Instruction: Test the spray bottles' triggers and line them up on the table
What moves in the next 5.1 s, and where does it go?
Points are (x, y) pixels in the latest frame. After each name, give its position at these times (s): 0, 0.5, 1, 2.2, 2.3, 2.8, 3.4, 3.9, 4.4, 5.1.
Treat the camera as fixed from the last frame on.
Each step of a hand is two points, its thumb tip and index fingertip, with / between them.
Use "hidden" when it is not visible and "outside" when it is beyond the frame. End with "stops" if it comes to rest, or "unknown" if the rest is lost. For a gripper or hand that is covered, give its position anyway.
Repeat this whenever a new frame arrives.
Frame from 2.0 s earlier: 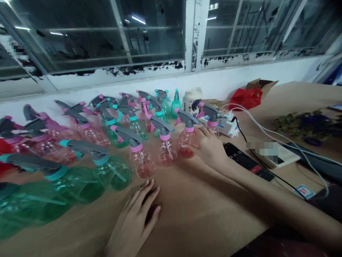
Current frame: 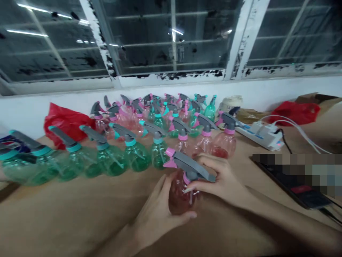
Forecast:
pink spray bottle: (185, 188) (186, 183) (185, 179) (182, 170) stops
left hand: (192, 212)/(181, 171) (197, 214)/(184, 172) (178, 217)/(179, 178) (177, 201)/(174, 179) (177, 201)/(174, 180) (173, 191)/(175, 179) (174, 191)/(175, 182) (172, 190)/(175, 181) (171, 188)/(176, 183) (171, 187)/(176, 182)
right hand: (187, 188)/(193, 179) (175, 184)/(172, 160) (175, 171)/(172, 163) (175, 164)/(170, 160) (175, 162)/(172, 161) (172, 162)/(173, 160) (175, 161)/(177, 163) (173, 159)/(171, 160) (173, 159)/(174, 161) (175, 161)/(172, 158)

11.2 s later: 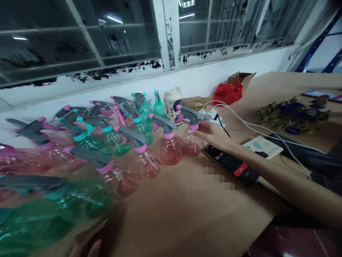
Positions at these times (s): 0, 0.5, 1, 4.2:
pink spray bottle: (192, 136) (192, 138) (189, 144) (189, 144)
right hand: (191, 132)/(190, 131) (195, 137)/(194, 127) outside (119, 243)/(121, 219)

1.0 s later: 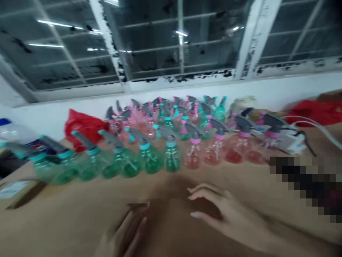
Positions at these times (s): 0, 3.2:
green spray bottle: (45, 166) (124, 195)
left hand: (133, 231)/(143, 213) (133, 206)/(116, 184)
right hand: (196, 215)/(191, 202) (200, 182)/(192, 174)

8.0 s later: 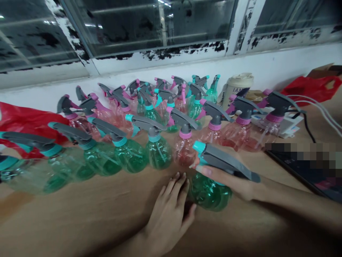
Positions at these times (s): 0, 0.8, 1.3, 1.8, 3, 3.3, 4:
right hand: (199, 170)/(198, 174) (198, 173)/(192, 169) (198, 172)/(190, 168) (199, 173)/(195, 171) (197, 169)/(195, 169) (197, 171)/(192, 167) (196, 172)/(187, 161)

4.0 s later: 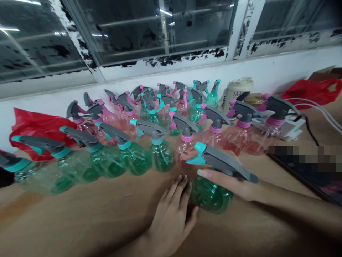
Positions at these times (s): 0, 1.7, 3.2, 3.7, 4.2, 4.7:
green spray bottle: (213, 186) outside (3, 196) (3, 190) stops
green spray bottle: (32, 175) (32, 175) (35, 190) (60, 233) (149, 224) (221, 216)
left hand: (193, 208)/(191, 186) outside (16, 208)/(3, 187) outside outside/(142, 217) outside/(209, 202)
right hand: (197, 173)/(189, 162) outside (11, 205)/(41, 177) outside/(71, 207) outside/(152, 204) (211, 227)/(199, 180)

